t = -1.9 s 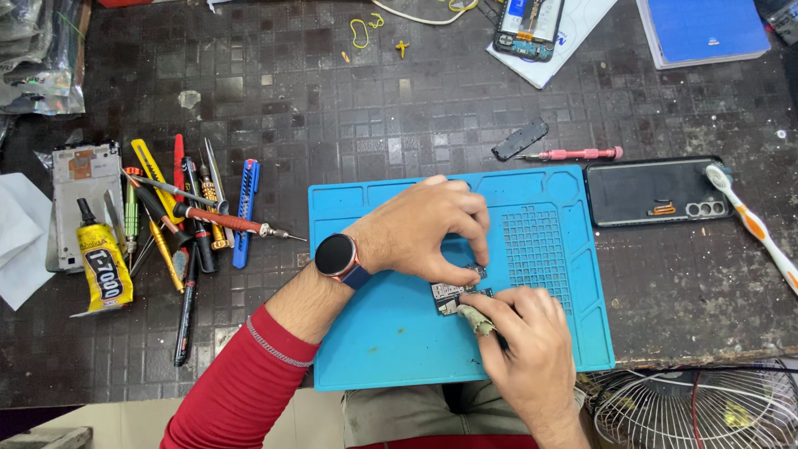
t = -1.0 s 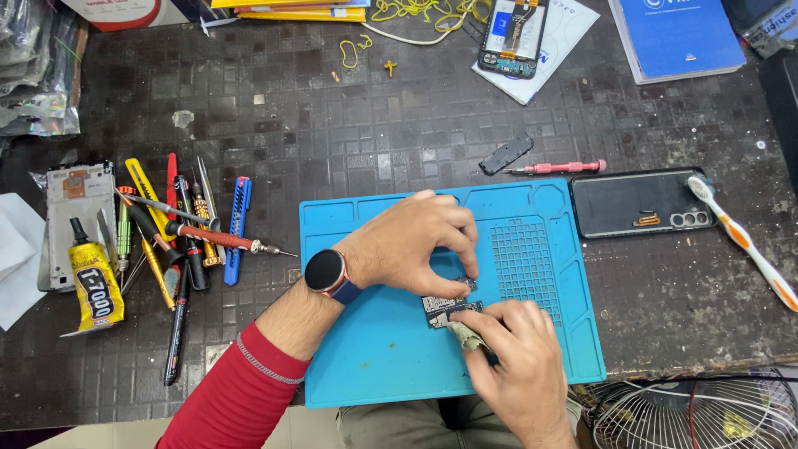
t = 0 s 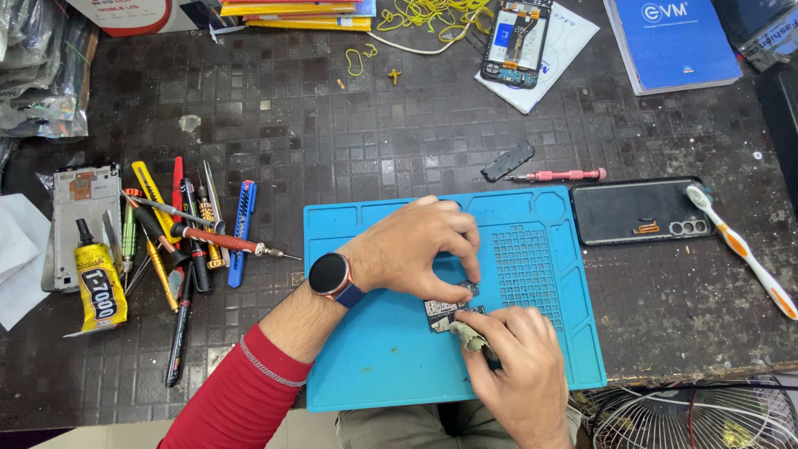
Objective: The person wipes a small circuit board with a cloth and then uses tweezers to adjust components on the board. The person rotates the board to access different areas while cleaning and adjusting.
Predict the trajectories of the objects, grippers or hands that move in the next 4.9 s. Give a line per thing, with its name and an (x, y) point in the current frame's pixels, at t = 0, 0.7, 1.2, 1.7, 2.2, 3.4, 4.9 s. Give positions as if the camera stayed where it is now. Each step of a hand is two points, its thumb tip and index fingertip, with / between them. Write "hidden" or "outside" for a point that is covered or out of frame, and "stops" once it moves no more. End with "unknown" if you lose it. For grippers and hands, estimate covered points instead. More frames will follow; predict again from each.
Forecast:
small black circuit board: (449, 309) (452, 306) (460, 311) (469, 307) (471, 303) stops
crumpled greenish cloth: (469, 337) (474, 335) (488, 330) (519, 336) (530, 340) (569, 340) (558, 346)
left hand: (463, 303)/(465, 286) (466, 297)/(472, 284) (460, 296)/(444, 279) (458, 294)/(429, 283) (453, 293)/(423, 284) (469, 308)/(454, 275) (471, 304)/(467, 268)
right hand: (465, 342)/(463, 314) (468, 340)/(467, 312) (481, 331)/(488, 317) (512, 336)/(510, 323) (499, 326)/(518, 335) (536, 325)/(540, 340) (517, 329)/(539, 336)

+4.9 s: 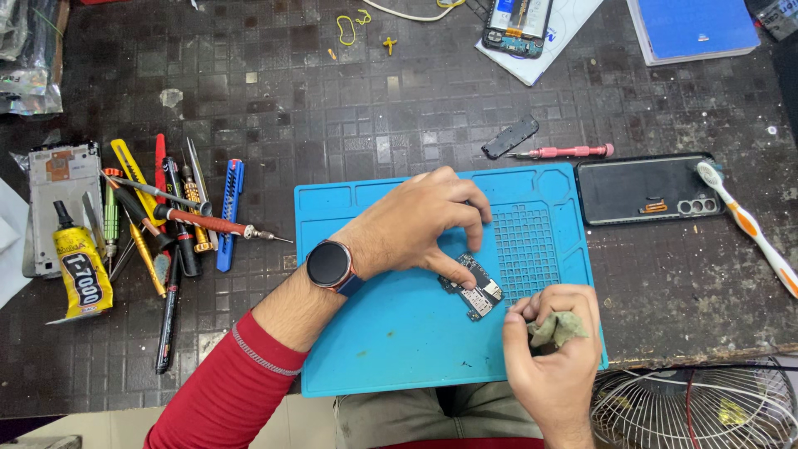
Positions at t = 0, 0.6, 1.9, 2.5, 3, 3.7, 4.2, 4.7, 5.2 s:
crumpled greenish cloth: (557, 329) (559, 307) (552, 308) (532, 331) (531, 337) (530, 346) (531, 332) (524, 320) (539, 318)
right hand: (515, 312)/(538, 320) (505, 301)/(544, 300) (500, 304)/(541, 313) (496, 318)/(520, 325) (497, 319)/(521, 330) (498, 317)/(519, 332) (499, 316)/(520, 324) (498, 318)/(511, 307) (501, 308)/(524, 304)

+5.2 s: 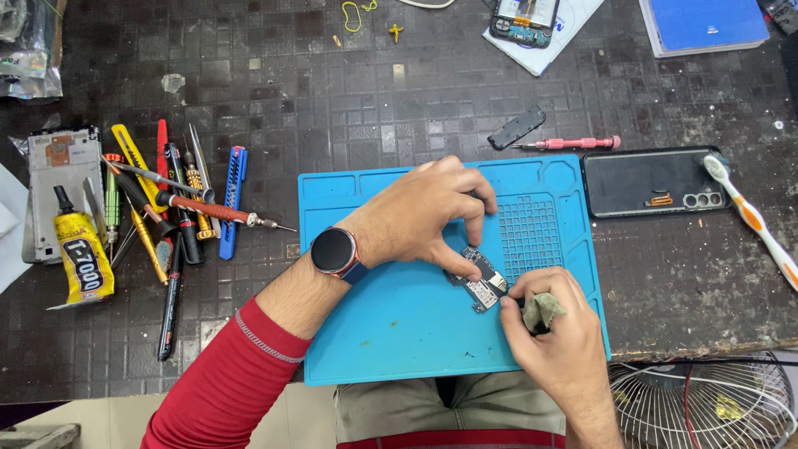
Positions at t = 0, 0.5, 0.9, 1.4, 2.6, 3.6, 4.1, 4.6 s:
crumpled greenish cloth: (542, 312) (543, 312) (543, 312) (543, 311) (547, 328) (540, 325) (532, 322) (545, 331)
right hand: (505, 301)/(528, 297) (502, 299)/(530, 302) (503, 299)/(530, 304) (503, 299)/(531, 304) (522, 307)/(532, 318) (520, 314)/(529, 314) (519, 318)/(521, 313) (523, 316)/(536, 322)

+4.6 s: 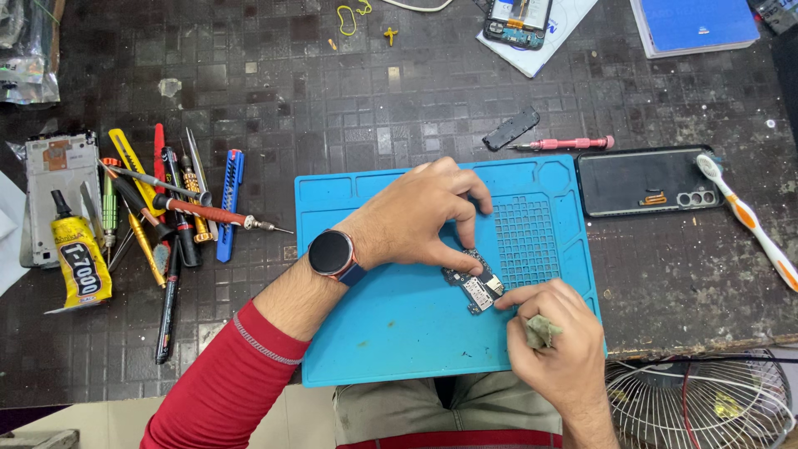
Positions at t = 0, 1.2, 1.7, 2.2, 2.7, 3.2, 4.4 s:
crumpled greenish cloth: (540, 332) (520, 317) (537, 320) stops
right hand: (518, 317)/(530, 322) (508, 319)/(507, 306) (514, 311)/(524, 307) (498, 306)/(526, 312) (497, 305)/(527, 312) (499, 303)/(525, 310) (499, 303)/(521, 305)

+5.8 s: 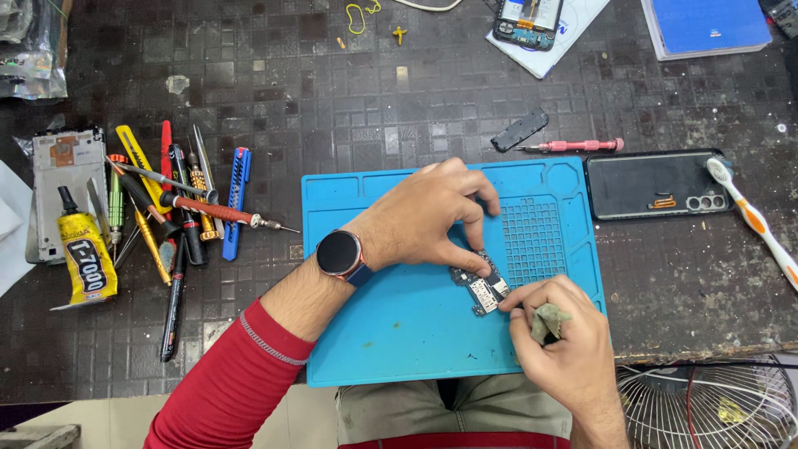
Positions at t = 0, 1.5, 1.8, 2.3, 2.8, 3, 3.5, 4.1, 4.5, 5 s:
small black circuit board: (481, 284) (484, 285) (484, 283) (485, 280) (483, 280) (485, 282) (492, 281) (494, 270) (497, 272) (501, 270)
crumpled greenish cloth: (547, 322) (553, 319) (526, 338) (517, 343) (522, 339) (531, 329) (536, 310) (540, 310) (542, 314) (546, 314)
right hand: (518, 314)/(533, 320) (517, 313)/(537, 312) (505, 326)/(502, 306) (503, 335)/(481, 308) (503, 327)/(489, 306) (495, 318)/(505, 295) (488, 309)/(515, 270) (497, 300)/(515, 266) (507, 301)/(531, 282) (517, 295)/(536, 285)

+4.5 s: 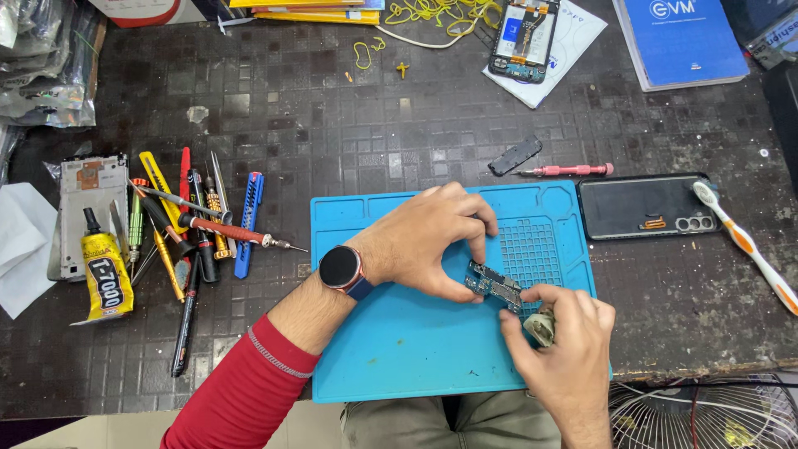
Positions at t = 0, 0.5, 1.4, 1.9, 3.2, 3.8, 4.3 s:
small black circuit board: (495, 287) (499, 285) (498, 272) (501, 281) (533, 292) (532, 294) (506, 268)
crumpled greenish cloth: (540, 328) (544, 328) (543, 330) (544, 332) (547, 352) (556, 344) (559, 342)
left hand: (472, 299)/(469, 266) (479, 294)/(466, 266) (481, 287)/(449, 274) (482, 296)/(454, 280) (503, 278)/(512, 274) (509, 285)/(514, 278) (476, 267)/(473, 258)
right hand: (506, 316)/(528, 297) (515, 310)/(533, 300) (515, 308)/(533, 274) (516, 310)/(541, 271) (534, 325)/(550, 318) (527, 318)/(554, 317) (530, 310)/(554, 314)

